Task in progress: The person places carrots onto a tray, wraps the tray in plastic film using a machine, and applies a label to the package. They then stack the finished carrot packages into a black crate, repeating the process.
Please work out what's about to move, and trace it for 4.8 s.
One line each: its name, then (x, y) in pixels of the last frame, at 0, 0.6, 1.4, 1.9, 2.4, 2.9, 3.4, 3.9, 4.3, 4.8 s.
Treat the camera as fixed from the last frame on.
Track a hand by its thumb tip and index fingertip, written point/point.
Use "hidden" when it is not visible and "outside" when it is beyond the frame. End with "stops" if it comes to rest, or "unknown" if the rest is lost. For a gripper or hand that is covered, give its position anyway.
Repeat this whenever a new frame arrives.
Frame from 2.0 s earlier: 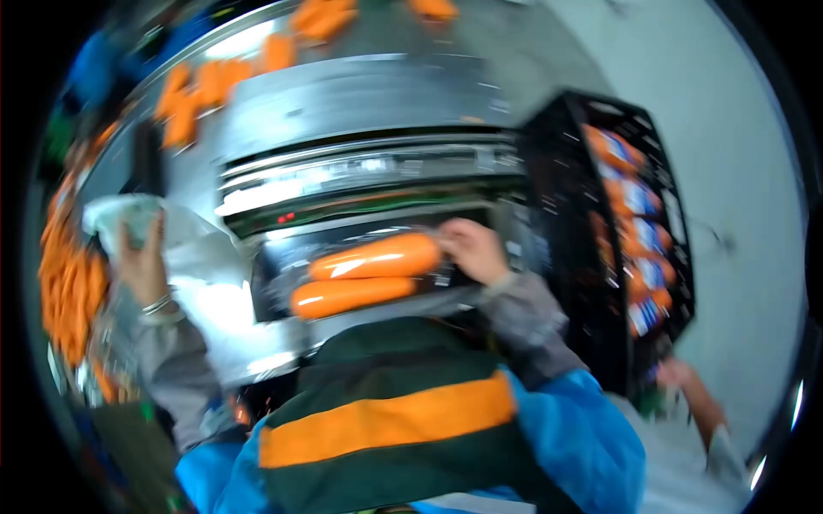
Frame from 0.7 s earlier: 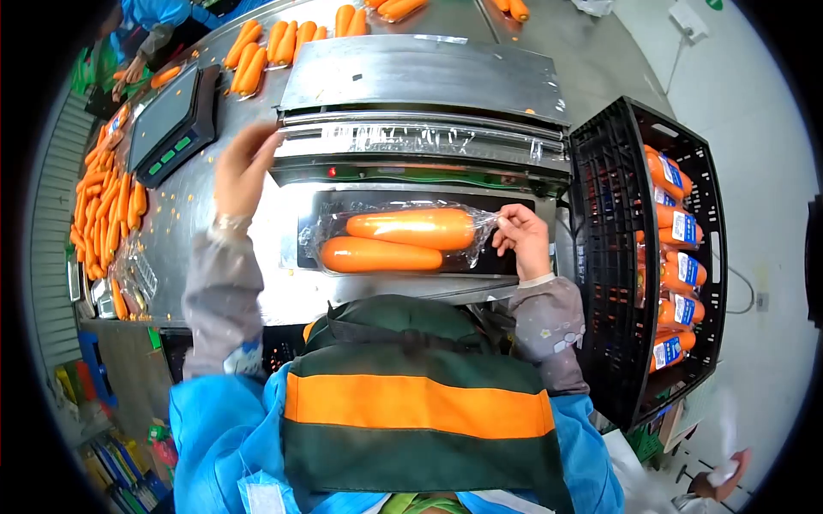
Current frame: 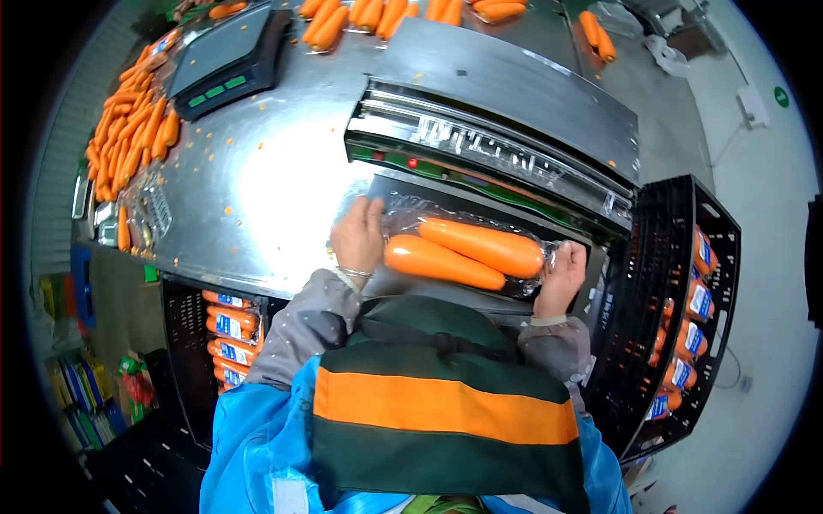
clear tray pack of two carrots: (465, 253) (454, 296) (246, 334) (228, 296) (227, 305) (210, 302) stops
clear tray pack of two carrots: hidden hidden hidden hidden (285, 14) (317, 72) (312, 66) (294, 101) (261, 123) (499, 68)
left hand: (376, 202)/(370, 215) (369, 260)/(390, 261) (201, 386)/(204, 355) (211, 305)/(213, 310) (207, 299)/(205, 308) (194, 299)/(189, 307) (217, 320)/(213, 323) (235, 346)/(230, 344) (233, 347)/(227, 345) (229, 243)/(222, 233)
right hand: (566, 245)/(559, 248) (510, 252)/(506, 256) (253, 347)/(254, 302) (221, 309)/(217, 304) (330, 35)/(340, 26) (349, 58)/(367, 45) (333, 85)/(313, 70) (316, 114)/(295, 88) (270, 127)/(254, 114) (527, 104)/(512, 52)

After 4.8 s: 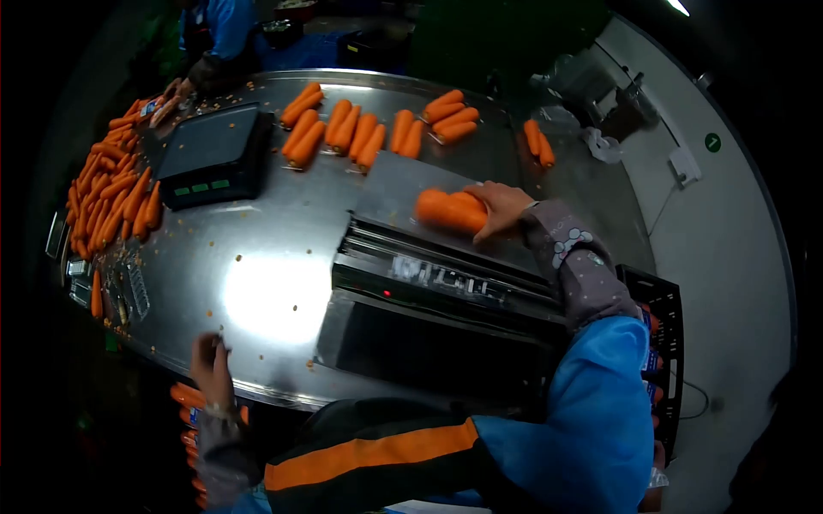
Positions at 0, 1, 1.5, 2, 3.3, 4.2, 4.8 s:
clear tray pack of two carrots: (458, 211) (482, 230) (483, 229) (480, 258) (438, 365) (436, 360) (372, 440)
clear plastic wrapping film: (444, 276) (475, 280) (473, 236) (476, 271) (439, 280) (439, 280) hidden
left hand: (224, 351)/(215, 340) (387, 264)/(408, 252) (428, 175)/(427, 178) (432, 221)/(415, 225) (354, 318)/(353, 325) (378, 333)/(371, 328) (345, 435)/(373, 419)
right hand: (479, 241)/(467, 191) (549, 303)/(543, 297) (543, 214)/(539, 211) (538, 241)/(537, 264) (526, 344)/(520, 360) (499, 335)/(498, 344) (375, 397)/(359, 391)

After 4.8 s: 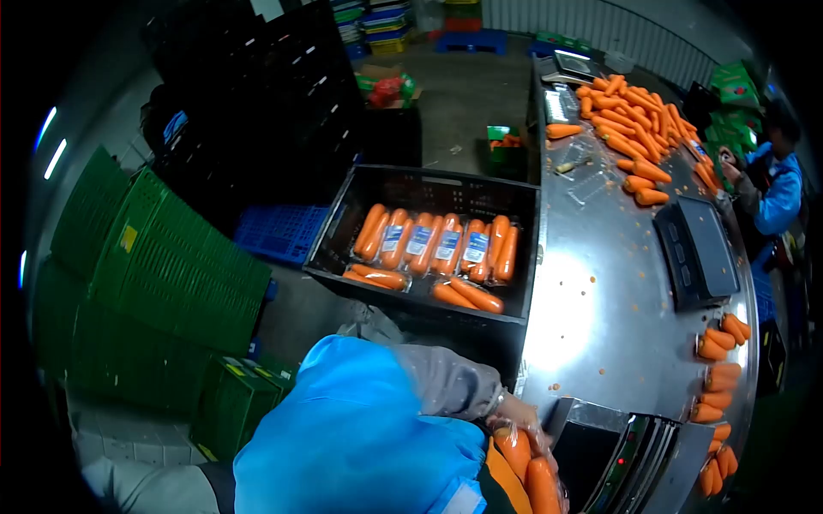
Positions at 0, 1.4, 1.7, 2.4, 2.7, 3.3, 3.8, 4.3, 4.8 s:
clear tray pack of two carrots: (527, 469) (475, 242) stops
clear tray pack of carrots: (714, 408) (714, 408) (714, 408) (714, 408) (713, 407) (679, 372) (611, 306) (615, 353) (633, 346)
thick orange carrot: hidden hidden hidden hidden hidden (683, 377) (622, 301) (623, 288) (634, 280)
left hand: (548, 451)/(550, 472) (465, 218)/(464, 243) (464, 225)/(461, 246) (577, 305)/(586, 293) (573, 311)/(578, 305) (578, 312)/(583, 308) (546, 306)/(557, 302) (589, 349)/(595, 340) (623, 296)/(641, 294)
right hand: (567, 472)/(557, 450) (597, 336)/(595, 334) (589, 334)/(588, 332) (718, 405)/(720, 414) (707, 408)/(717, 419) (658, 364)/(679, 381) (596, 317)/(616, 313) (602, 362)/(621, 346) (621, 360)/(642, 347)

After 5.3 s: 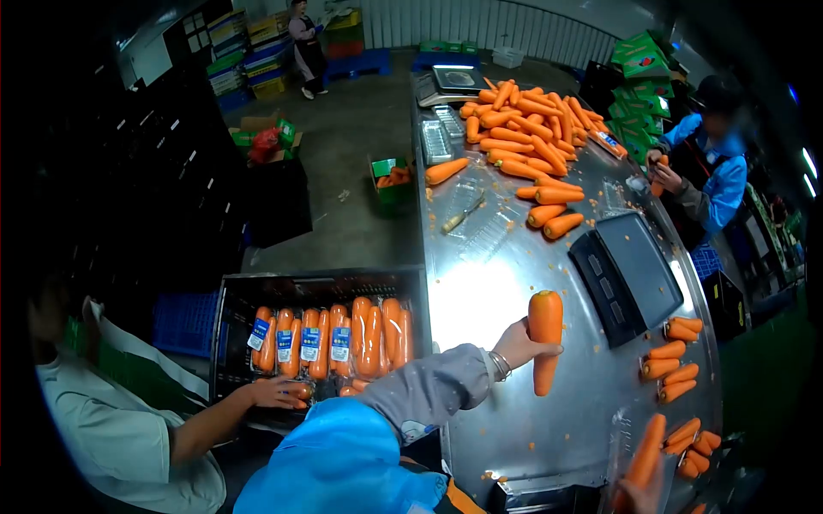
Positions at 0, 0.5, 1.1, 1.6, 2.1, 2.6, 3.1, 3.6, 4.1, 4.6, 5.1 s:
clear tray pack of carrots: (642, 456) outside outside outside outside outside outside outside outside outside outside
thick orange carrot: (545, 339) (519, 505) (345, 513) outside outside outside outside outside outside outside outside
left hand: (561, 351)/(549, 319) (521, 481)/(522, 457) (341, 505)/(323, 481) (394, 507)/(374, 481) outside outside outside (621, 512)/outside (671, 510)/outside outside outside
right hand: (620, 484)/(650, 452) outside outside outside outside outside outside outside unknown

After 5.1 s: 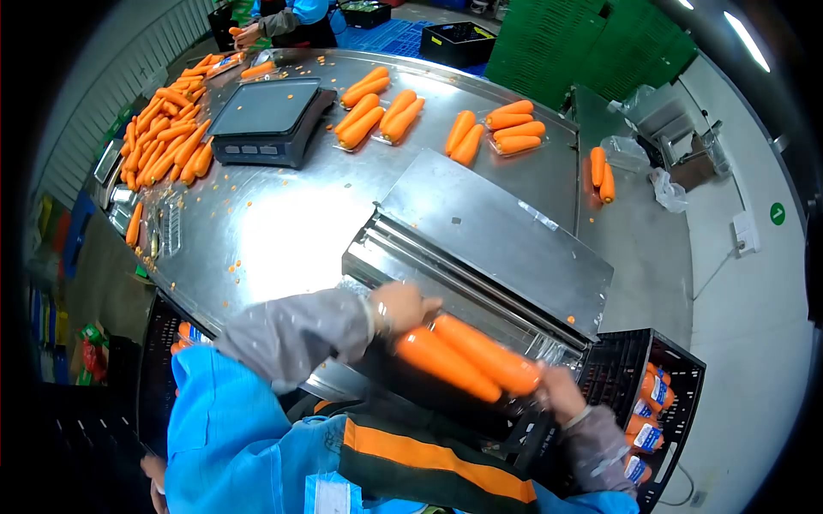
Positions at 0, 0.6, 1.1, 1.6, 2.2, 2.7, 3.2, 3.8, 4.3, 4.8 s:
clear tray pack of carrots: (471, 356) (438, 381) (435, 388) (413, 459) (312, 390) (185, 404) (182, 384) stops
thick orange carrot: (446, 364) (417, 384) (414, 392) (365, 395) (301, 396) hidden hidden hidden hidden hidden
tapered orange carrot: hidden hidden hidden hidden hidden hidden hidden (258, 153) (258, 153) (270, 179)
long orange carrot: hidden hidden hidden hidden hidden hidden hidden (331, 186) (322, 197) (331, 211)
clear plastic wrapping film: (469, 332) (462, 297) (462, 297) hidden hidden hidden hidden hidden hidden hidden
left hand: (443, 300)/(412, 309) (372, 316)/(368, 333) (367, 324)/(358, 330) (392, 460)/(420, 457) (231, 422)/(259, 396) (164, 394)/(167, 401) (170, 360)/(158, 365) (220, 301)/(211, 293) (223, 303)/(215, 295) (291, 214)/(285, 199)
right hand: (539, 360)/(530, 381) (515, 396)/(508, 401) (513, 392)/(514, 397) (436, 466)/(441, 456) (319, 392)/(315, 389) (227, 387)/(222, 377) (228, 286)/(231, 277) (378, 145)/(387, 140) (318, 158)/(304, 147) (319, 183)/(312, 170)

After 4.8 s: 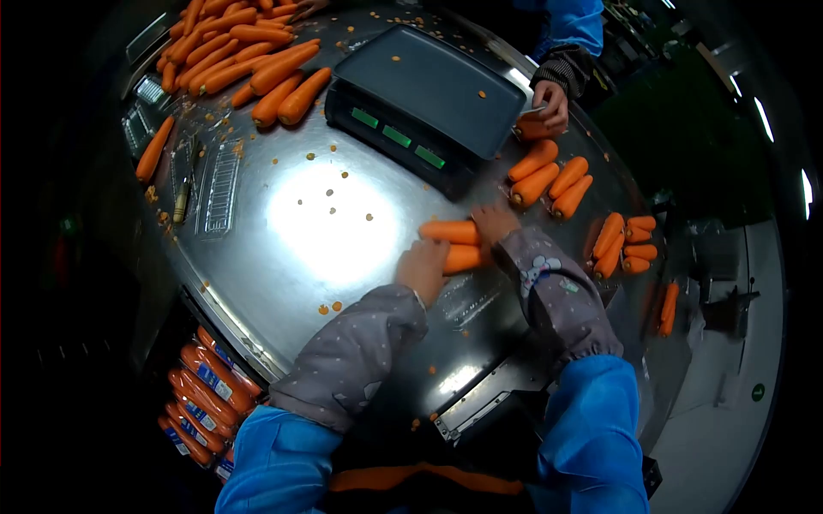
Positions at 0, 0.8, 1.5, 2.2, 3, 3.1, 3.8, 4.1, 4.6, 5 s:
tapered orange carrot: (453, 233) (299, 422) (267, 439) (437, 391) (378, 395) (383, 397) (369, 391) (385, 376) (372, 395) (375, 403)
long orange carrot: (458, 258) (504, 277) (447, 342) (494, 205) (495, 143) (496, 142) (489, 139) (443, 244) (446, 302) (422, 327)
clear plastic tray: (465, 303) (465, 303) (465, 303) (465, 303) (465, 303) (465, 303) (465, 303) (465, 303) (465, 303) (418, 340)
left hand: (444, 275)/(441, 250) (343, 434)/(364, 394) (338, 436)/(350, 378) (440, 399)/(428, 371) (378, 388)/(379, 364) (386, 392)/(385, 367) (368, 379)/(371, 355) (384, 371)/(385, 344) (361, 381)/(359, 356) (375, 383)/(341, 338)
right hand: (485, 243)/(475, 216) (490, 342)/(477, 290) (473, 402)/(458, 380) (531, 267)/(494, 273) (528, 172)/(501, 179) (539, 183)/(513, 187) (489, 171)/(489, 171) (465, 295)/(456, 259) (416, 340)/(426, 312) (437, 334)/(455, 310)

